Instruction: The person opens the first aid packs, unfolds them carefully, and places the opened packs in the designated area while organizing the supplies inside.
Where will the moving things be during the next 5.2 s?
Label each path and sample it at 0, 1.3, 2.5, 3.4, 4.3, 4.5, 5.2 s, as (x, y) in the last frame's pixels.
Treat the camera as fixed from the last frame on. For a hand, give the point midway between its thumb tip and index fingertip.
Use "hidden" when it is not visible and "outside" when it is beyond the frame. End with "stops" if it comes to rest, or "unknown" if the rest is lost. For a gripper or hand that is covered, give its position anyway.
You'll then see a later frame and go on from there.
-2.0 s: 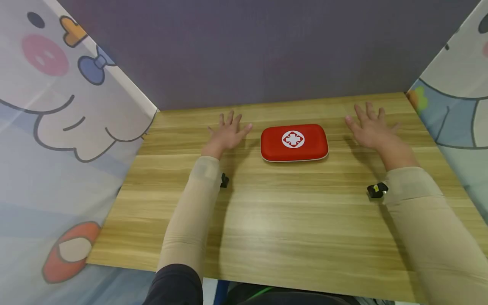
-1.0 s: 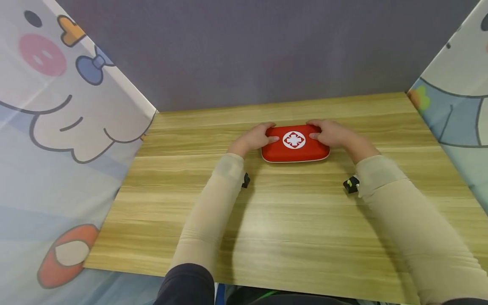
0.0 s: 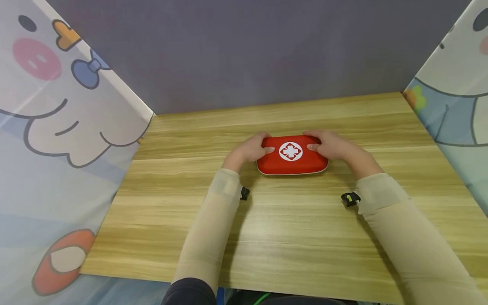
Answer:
left hand: (274, 142) (260, 144) (248, 163) (253, 186) (269, 192) (273, 191) (277, 188)
right hand: (308, 139) (289, 157) (289, 153) stops

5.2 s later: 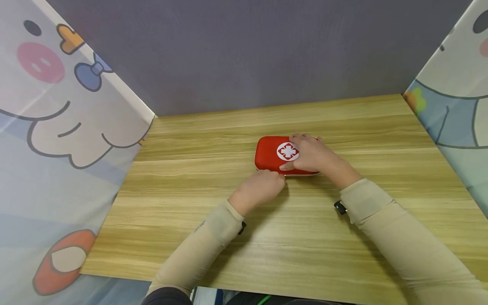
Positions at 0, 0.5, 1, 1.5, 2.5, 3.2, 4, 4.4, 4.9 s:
left hand: (276, 189) (281, 188) (285, 187) (273, 188) (263, 179) (268, 186) (279, 192) (282, 193) (290, 193)

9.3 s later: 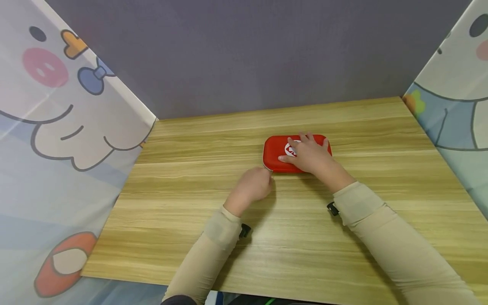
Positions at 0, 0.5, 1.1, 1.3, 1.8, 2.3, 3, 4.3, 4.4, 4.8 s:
red first aid case: (297, 154) (294, 159) (293, 159) (292, 159) (289, 158) (285, 155) (286, 149) (287, 146) stops
left hand: (269, 185) (270, 192) (273, 162) (273, 163) (273, 165) (279, 172) (279, 166) (278, 163) (278, 161) (274, 147)
right hand: (285, 148) (285, 163) (287, 163) (290, 160) (302, 158) (293, 163) (294, 156) (284, 161) (285, 161) (291, 157)

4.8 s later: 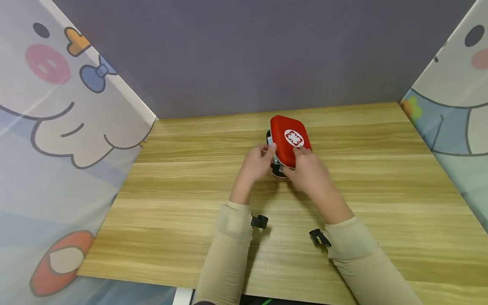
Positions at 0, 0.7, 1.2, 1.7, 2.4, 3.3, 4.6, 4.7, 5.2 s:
red first aid case: (288, 147) (297, 148) (297, 152) (296, 154) (292, 154) stops
clear packet of white and blue medical supplies: hidden (269, 149) (269, 149) (269, 149) (269, 149) (269, 149) (259, 148) stops
left hand: (275, 148) (268, 163) (257, 165) stops
right hand: (291, 158) (319, 141) (333, 153) (337, 159) (336, 166) (318, 151) (277, 164) stops

